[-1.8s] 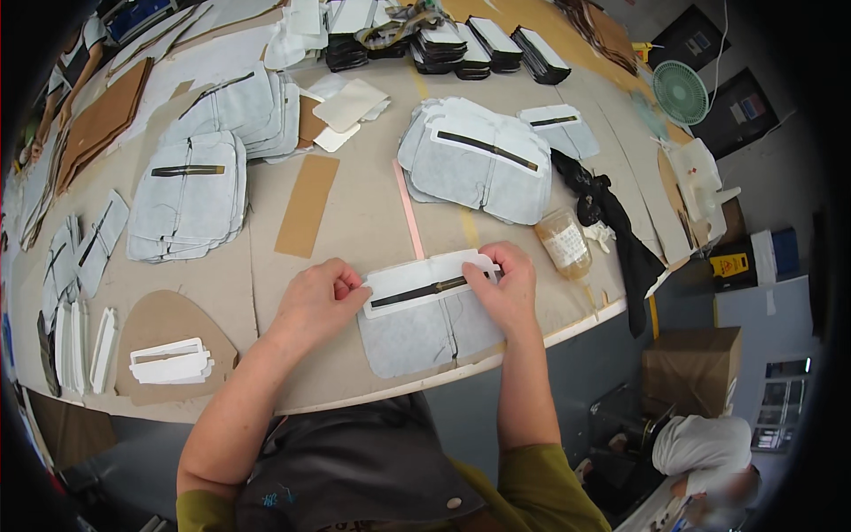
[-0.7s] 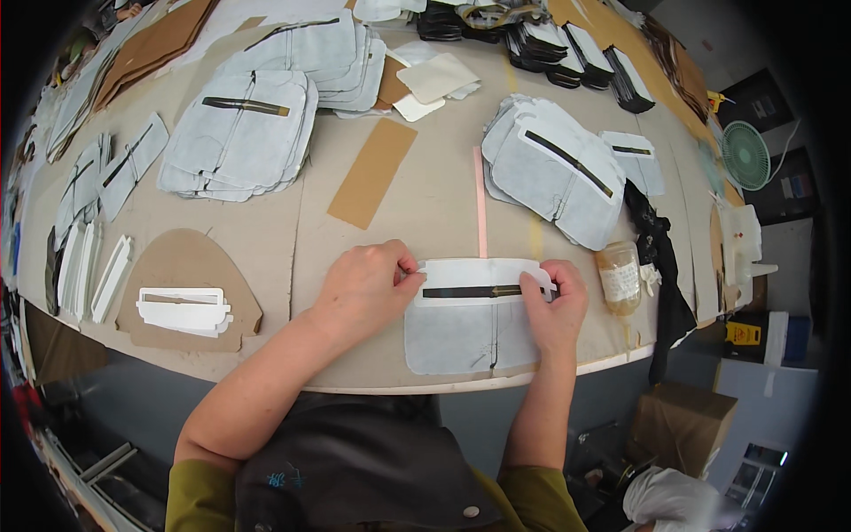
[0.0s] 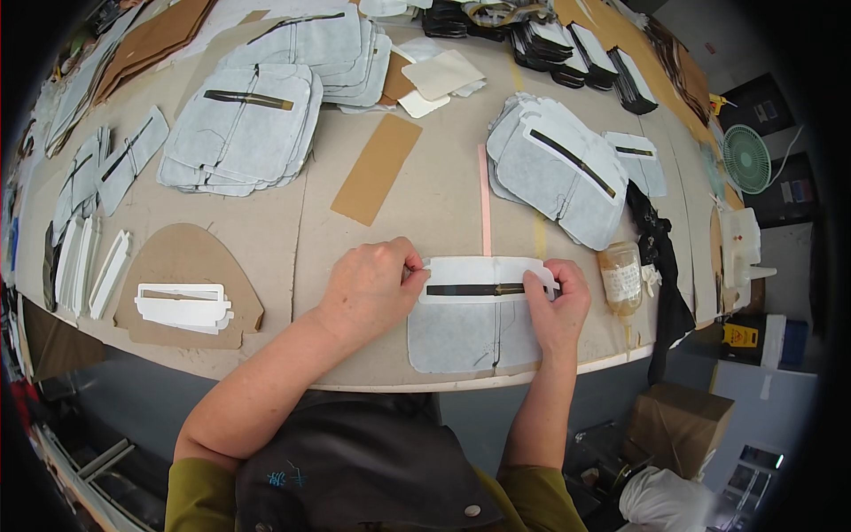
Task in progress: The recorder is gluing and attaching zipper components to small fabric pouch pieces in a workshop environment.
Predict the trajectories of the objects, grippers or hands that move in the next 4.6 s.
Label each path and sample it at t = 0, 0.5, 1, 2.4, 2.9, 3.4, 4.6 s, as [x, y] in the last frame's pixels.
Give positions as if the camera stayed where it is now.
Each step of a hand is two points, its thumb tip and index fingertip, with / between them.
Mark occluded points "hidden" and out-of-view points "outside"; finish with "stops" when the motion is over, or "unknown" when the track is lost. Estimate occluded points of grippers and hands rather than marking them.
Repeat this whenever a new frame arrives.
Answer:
left hand: [420, 275]/[407, 270] [399, 267]/[396, 248] [468, 291]/[491, 275] [471, 290]/[486, 275] [473, 296]/[485, 277] stops
right hand: [529, 276]/[540, 279] [528, 276]/[540, 277] [523, 275]/[535, 279] [543, 275]/[545, 277] [540, 280]/[543, 280] [553, 281]/[570, 260] [536, 277]/[544, 262]

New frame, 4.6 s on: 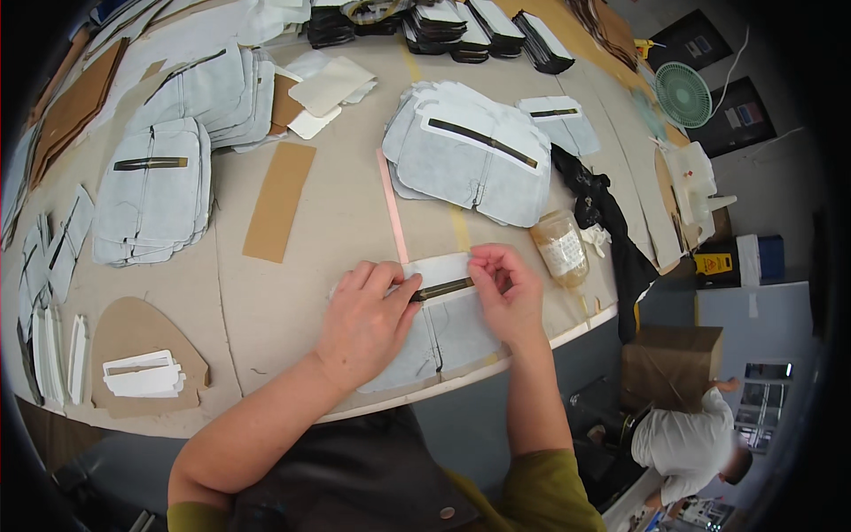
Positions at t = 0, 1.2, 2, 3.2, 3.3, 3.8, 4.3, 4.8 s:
white slotted zipper frame: [423, 282] [418, 280] [403, 287] [406, 287] [403, 287] [408, 283] stops
left hand: [408, 310]/[416, 280] [401, 311]/[415, 277] [368, 353]/[381, 325] [346, 357]/[352, 328] stops
right hand: [470, 268]/[475, 251] [434, 297]/[436, 281] [418, 299]/[433, 278] [433, 293]/[440, 281] [413, 304]/[415, 291] [379, 313]/[363, 294] [385, 298]/[373, 281] [384, 276]/[383, 270]

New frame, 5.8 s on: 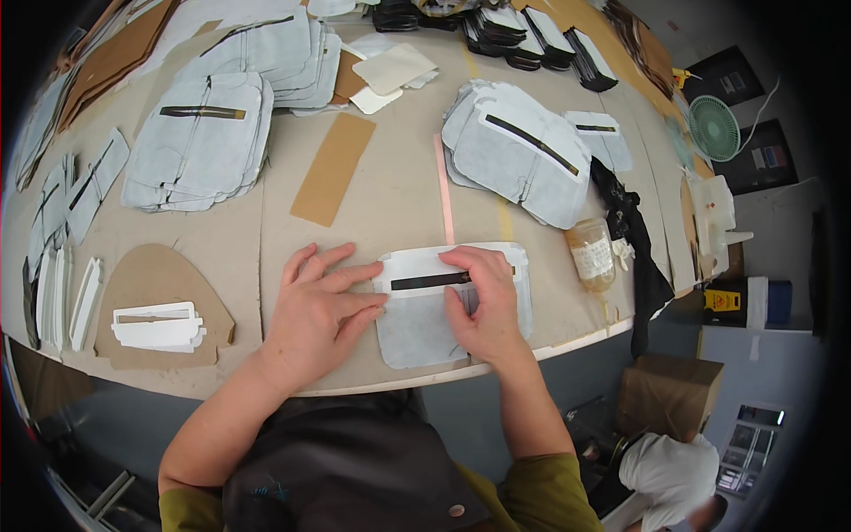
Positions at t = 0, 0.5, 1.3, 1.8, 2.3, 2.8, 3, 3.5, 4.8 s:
white slotted zipper frame: [448, 267] [444, 266] [452, 268] [451, 268] [449, 264] [450, 260] [456, 260] [353, 263] [343, 273]
grey zippered pouch panel: [448, 306] [444, 306] [450, 307] [450, 307] [449, 304] [452, 299] [457, 299] [336, 294] [330, 307]
left hand: [367, 316]/[374, 299] [419, 296]/[439, 278] [413, 293]/[433, 274] [415, 293]/[434, 273] [408, 294]/[424, 279] [412, 293]/[434, 268] [413, 291]/[430, 250] [284, 270]/[288, 209] [341, 358]/[356, 321]
right hand: [452, 292]/[447, 258] [449, 295]/[447, 257] [502, 286]/[507, 249] [515, 280]/[515, 247] [523, 277]/[515, 250] [506, 255]/[519, 230] [513, 253]/[524, 230] [444, 286]/[451, 256] [414, 302]/[415, 274]

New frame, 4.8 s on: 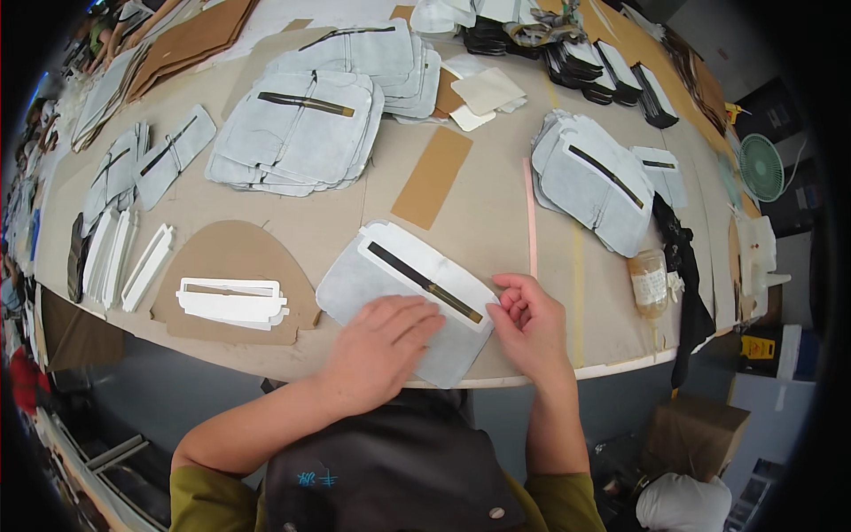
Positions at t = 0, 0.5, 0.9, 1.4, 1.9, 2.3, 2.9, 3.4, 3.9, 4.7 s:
white slotted zipper frame: [428, 273] [430, 274] [436, 275] [450, 269] [613, 175] stops
grey zippered pouch panel: [410, 303] [413, 305] [421, 306] [438, 300] [597, 189] stops
grey zippered pouch panel: [296, 126] [296, 126] [296, 126] [296, 126] [296, 126] [296, 126] [296, 126] [295, 125] [428, 175] [507, 282]
grey zippered pouch panel: hidden hidden hidden hidden hidden hidden hidden hidden [313, 136] [394, 240]
left hand: [417, 351]/[440, 317] [409, 341]/[429, 305] [416, 348]/[429, 301] [395, 320]/[404, 272] [323, 224]/[324, 191] [332, 159]/[329, 126] [362, 179]/[357, 142] [340, 177]/[334, 140] [445, 235]/[442, 202] [412, 244]/[405, 181]
right hand: [490, 307]/[495, 282] [495, 304]/[497, 278] [489, 303]/[495, 280] [508, 287]/[515, 263] [645, 198]/[659, 180] [478, 252]/[478, 233] [481, 271]/[482, 253] [465, 266]/[468, 239] [490, 248]/[499, 219] [547, 275]/[559, 240]

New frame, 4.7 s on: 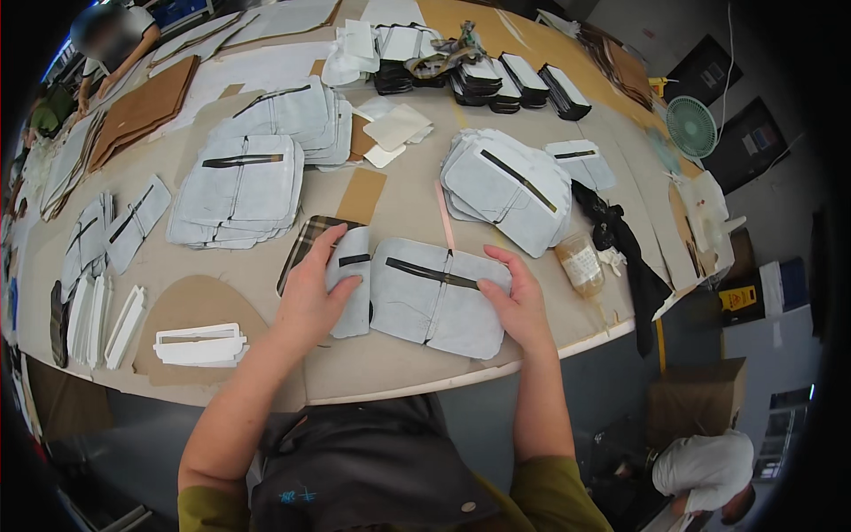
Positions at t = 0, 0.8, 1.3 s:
grey zippered pouch panel: [440, 297] [473, 311] [462, 312]
grey zippered pouch panel: [332, 277] [228, 247] [228, 247]
left hand: [350, 278]/[335, 224] [398, 322]/[421, 291] [439, 353]/[445, 302]
right hand: [480, 284]/[485, 250] [508, 284]/[509, 260] [469, 316]/[471, 274]

